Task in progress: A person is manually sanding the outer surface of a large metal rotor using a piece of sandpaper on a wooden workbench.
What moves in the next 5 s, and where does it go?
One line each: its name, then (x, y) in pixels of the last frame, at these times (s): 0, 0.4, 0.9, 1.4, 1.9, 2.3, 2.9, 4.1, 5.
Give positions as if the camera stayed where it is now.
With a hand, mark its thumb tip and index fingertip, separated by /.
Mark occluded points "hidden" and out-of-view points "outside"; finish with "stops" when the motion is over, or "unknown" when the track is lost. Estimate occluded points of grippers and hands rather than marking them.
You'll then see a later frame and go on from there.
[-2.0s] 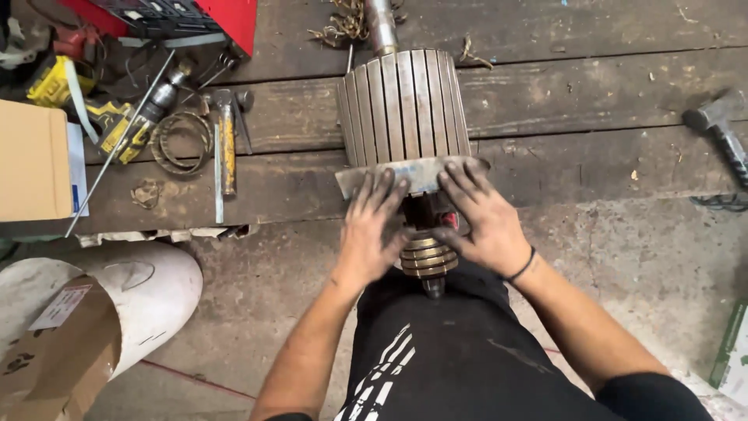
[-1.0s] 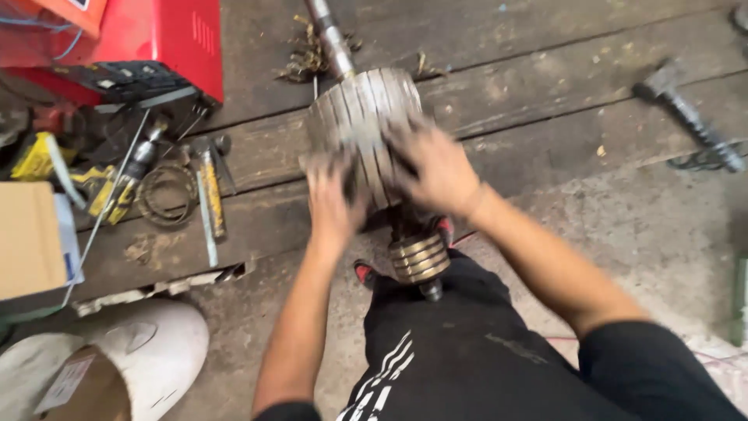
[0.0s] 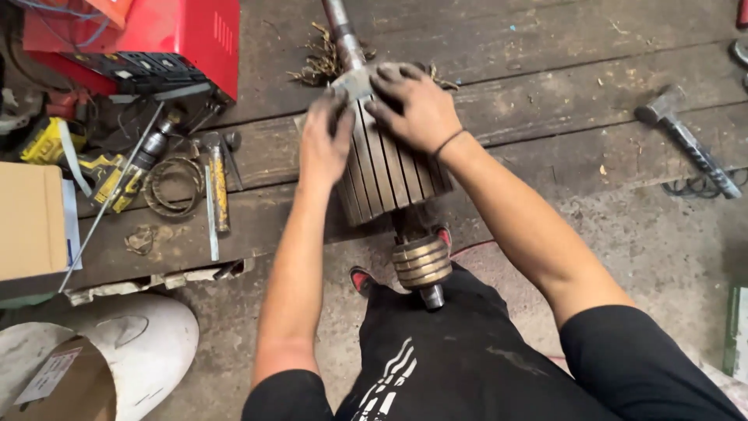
strip of sandpaper: (356, 85) (398, 170) (419, 194) (415, 156) (396, 107) (393, 113) (367, 102) (371, 98) (398, 170)
left hand: (349, 111)/(344, 93) (424, 226)/(398, 180) (450, 252)/(418, 201) (446, 207)/(416, 169) (427, 144)/(402, 115) (413, 152)/(395, 116) (392, 146)/(363, 98) (378, 135)/(359, 100) (416, 225)/(397, 177)
right hand: (368, 104)/(369, 74) (422, 209)/(420, 167) (447, 247)/(439, 192) (448, 207)/(431, 155) (419, 160)/(409, 113) (417, 156)/(404, 111) (406, 132)/(397, 100) (401, 115)/(392, 90) (426, 214)/(422, 170)

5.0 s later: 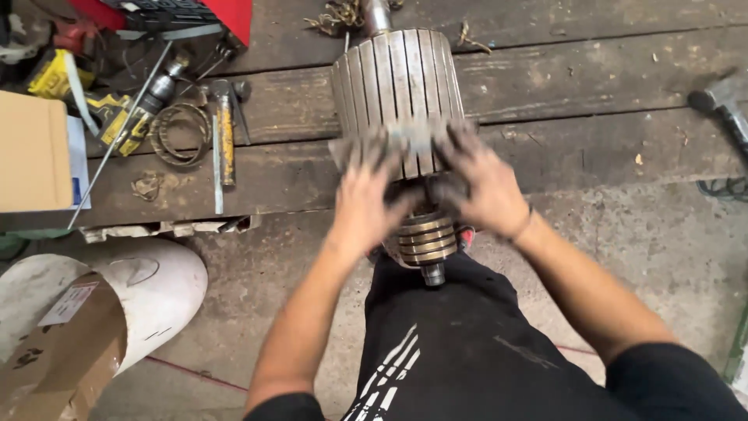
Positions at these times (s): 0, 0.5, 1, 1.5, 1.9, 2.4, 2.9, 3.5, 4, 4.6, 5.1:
strip of sandpaper: (408, 137) (416, 157) (418, 150) (423, 129) (402, 48) (403, 58) (412, 99) (386, 86) (380, 80) (390, 93) (383, 69)
left hand: (421, 199)/(407, 145) (439, 212)/(422, 158) (452, 211)/(431, 153) (456, 178)/(433, 122) (422, 69)/(406, 47) (432, 97)/(412, 61) (424, 147)/(414, 99) (379, 122)/(375, 87) (382, 117)/(376, 80) (399, 158)/(390, 103) (394, 151)/(389, 103)
right hand: (433, 187)/(434, 139) (447, 220)/(448, 163) (455, 197)/(454, 151) (459, 162)/(458, 122) (427, 84)/(429, 41) (434, 96)/(430, 62) (425, 147)/(427, 98) (394, 126)/(399, 69) (378, 140)/(393, 73) (385, 144)/(404, 73) (384, 123)/(401, 64)

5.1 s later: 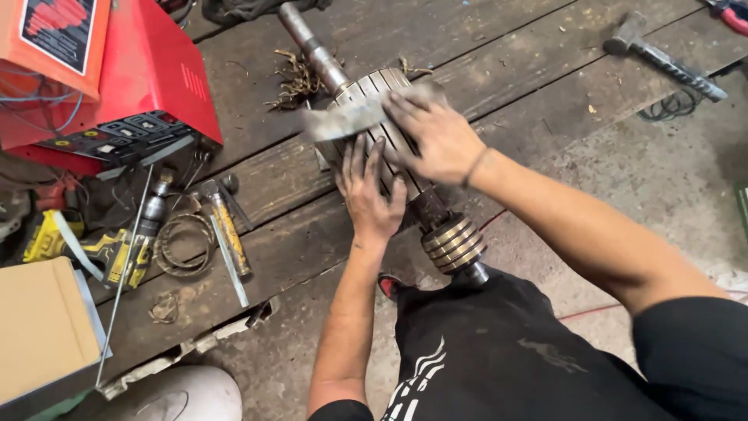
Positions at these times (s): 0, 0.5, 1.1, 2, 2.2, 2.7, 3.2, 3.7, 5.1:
strip of sandpaper: (368, 113) (384, 145) (363, 93) (393, 145) (374, 98) (387, 117) (416, 155) (393, 120) (391, 62)
left hand: (401, 179)/(382, 140) (378, 182)/(374, 179) (380, 180)/(367, 163) (378, 177)/(363, 161) (379, 173)/(368, 157) stops
right hand: (386, 158)/(382, 104) (406, 203)/(402, 144) (374, 147)/(373, 92) (408, 220)/(401, 145) (375, 168)/(374, 102) (394, 207)/(390, 136) (405, 227)/(422, 183) (393, 160)/(394, 132) (392, 122)/(396, 81)

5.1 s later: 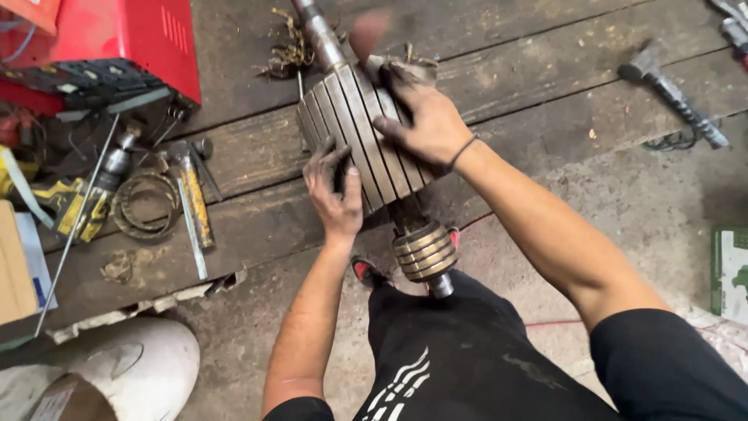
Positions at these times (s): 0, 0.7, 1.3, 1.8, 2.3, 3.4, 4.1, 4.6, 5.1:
strip of sandpaper: (383, 53) (403, 170) (384, 65) (388, 180) (317, 124) (382, 186) (330, 148) (384, 179) (343, 77)
large slotted metal rotor with shaft: (367, 140) (363, 135) (368, 137) (345, 142) (343, 162) (346, 150) (349, 155) (356, 152) (370, 145)
left hand: (351, 168)/(347, 150) (345, 173)/(340, 156) (341, 186)/(331, 168) (414, 266)/(380, 274) (401, 272)/(372, 280) (414, 263)/(377, 272) (415, 261)/(377, 273) (429, 257)/(386, 269) (450, 246)/(402, 259)
right hand: (376, 120)/(388, 73) (408, 211)/(374, 141) (401, 113)/(377, 80) (448, 211)/(408, 192) (359, 147)/(320, 111) (415, 218)/(384, 206) (367, 150)/(350, 131) (442, 220)/(408, 199) (389, 118)/(352, 86)

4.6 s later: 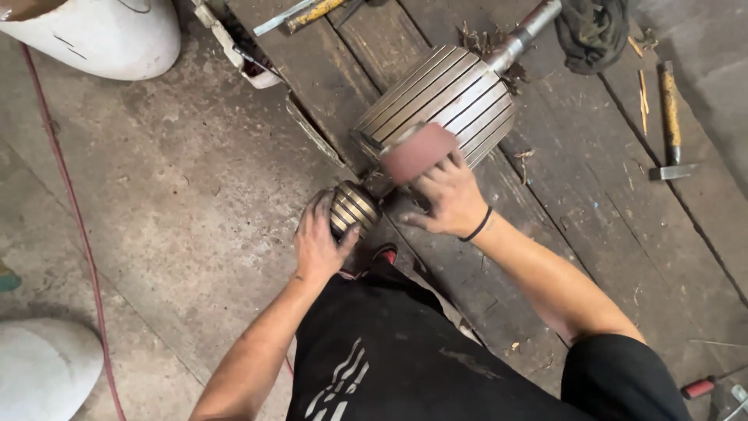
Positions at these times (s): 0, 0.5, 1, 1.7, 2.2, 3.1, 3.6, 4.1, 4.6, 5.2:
strip of sandpaper: (418, 152) (495, 83) (415, 163) (498, 116) (429, 187) (462, 173) (554, 142) (485, 223) (500, 202) (472, 203)
large slotted metal rotor with shaft: (432, 120) (441, 134) (440, 133) (437, 134) (444, 129) (451, 137) (462, 157) (475, 165) (465, 165) (453, 154)
left hand: (358, 226)/(331, 191) (373, 244)/(345, 204) (362, 239)/(330, 199) (365, 243)/(332, 203) (364, 243)/(336, 199) (382, 262)/(349, 215) (408, 279)/(379, 235) (414, 272)/(400, 219) (405, 273)/(394, 221) (382, 262)/(382, 212)
right hand: (400, 220)/(406, 183) (471, 141)/(490, 96) (438, 175)/(441, 143) (480, 149)/(489, 109) (418, 236)/(420, 193) (434, 237)/(439, 196) (518, 193)/(527, 163) (440, 264)/(454, 237) (466, 200)/(492, 180) (398, 235)/(445, 213)

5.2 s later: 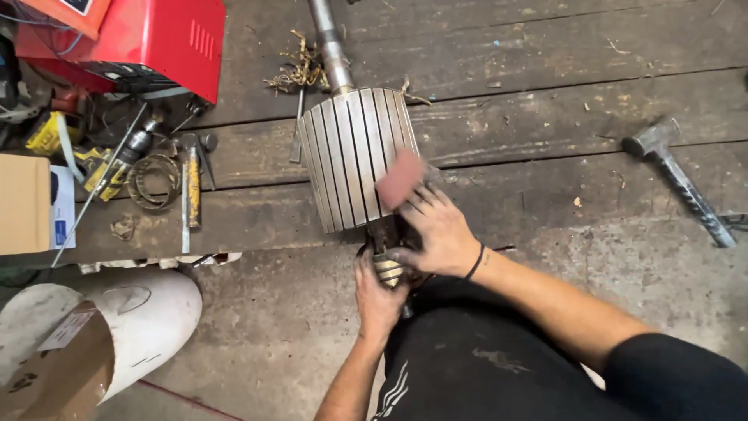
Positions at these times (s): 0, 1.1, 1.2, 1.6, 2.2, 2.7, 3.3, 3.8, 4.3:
strip of sandpaper: (402, 179) (382, 226) (378, 118) (370, 121) (354, 139) (344, 156) (332, 151) (338, 205) (361, 191)
left hand: (410, 277)/(371, 247) (398, 280)/(360, 246) (395, 275)/(358, 247) (391, 264)/(363, 248) (399, 262)/(368, 251) (399, 264)/(368, 250) (408, 262)/(372, 247) (412, 261)/(376, 245) (418, 261)/(384, 247)
right hand: (386, 260)/(396, 207) (408, 241)/(378, 212) (400, 159)/(383, 127) (404, 207)/(395, 180) (387, 219)/(376, 191) (376, 162)/(336, 131) (363, 164)/(330, 129) (380, 220)/(350, 201) (408, 251)/(373, 224)

